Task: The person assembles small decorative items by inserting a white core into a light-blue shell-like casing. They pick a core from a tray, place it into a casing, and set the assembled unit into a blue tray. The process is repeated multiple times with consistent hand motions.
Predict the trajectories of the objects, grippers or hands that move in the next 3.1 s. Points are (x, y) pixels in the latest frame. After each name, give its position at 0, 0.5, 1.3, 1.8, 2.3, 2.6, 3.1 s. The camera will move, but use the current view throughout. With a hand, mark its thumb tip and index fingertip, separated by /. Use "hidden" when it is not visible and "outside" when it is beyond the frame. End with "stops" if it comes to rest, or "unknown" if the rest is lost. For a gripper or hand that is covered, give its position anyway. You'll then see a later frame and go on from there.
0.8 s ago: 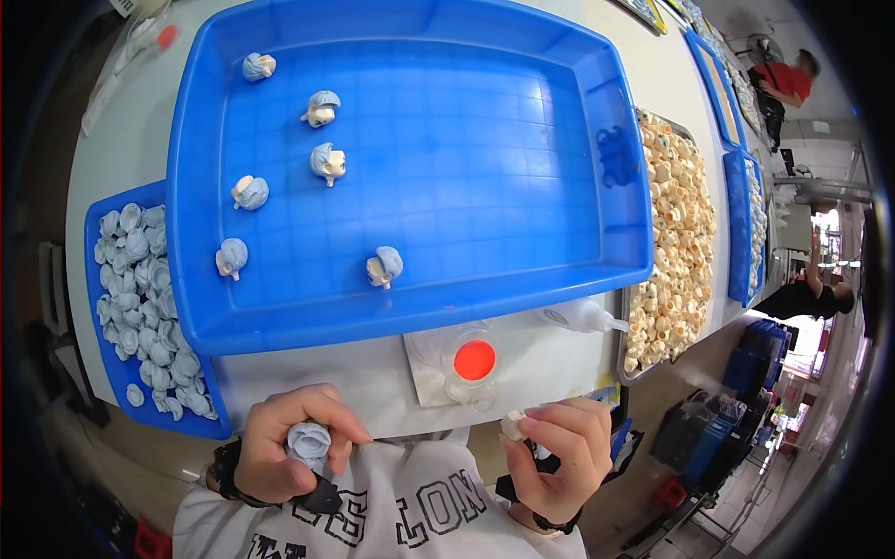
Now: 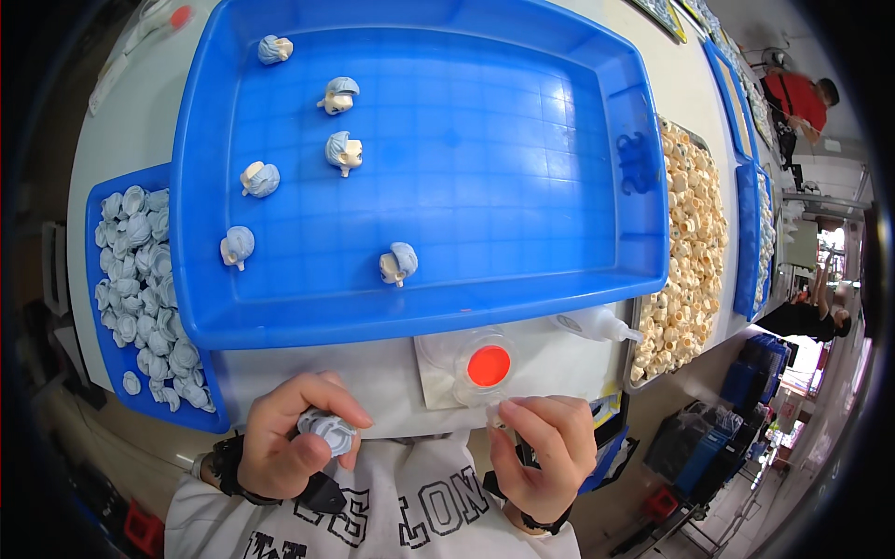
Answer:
white core piece: (496, 416) (492, 414) (498, 415) (502, 417) (513, 427) (510, 485) (431, 498)
bunch of light-blue shell casings: (329, 432) (327, 433) (338, 439) (339, 437) (348, 448) (370, 460) (375, 481)
left hand: (308, 445)/(359, 420) (312, 446)/(358, 418) (332, 460)/(368, 425) (334, 459)/(368, 423) (343, 473)/(355, 415) (381, 505)/(387, 436) (398, 529)/(395, 466)
right hand: (502, 431)/(508, 408) (497, 427)/(502, 408) (500, 426)/(511, 410) (500, 427)/(516, 416) (506, 436)/(529, 423) (486, 497)/(537, 471) (419, 512)/(445, 484)

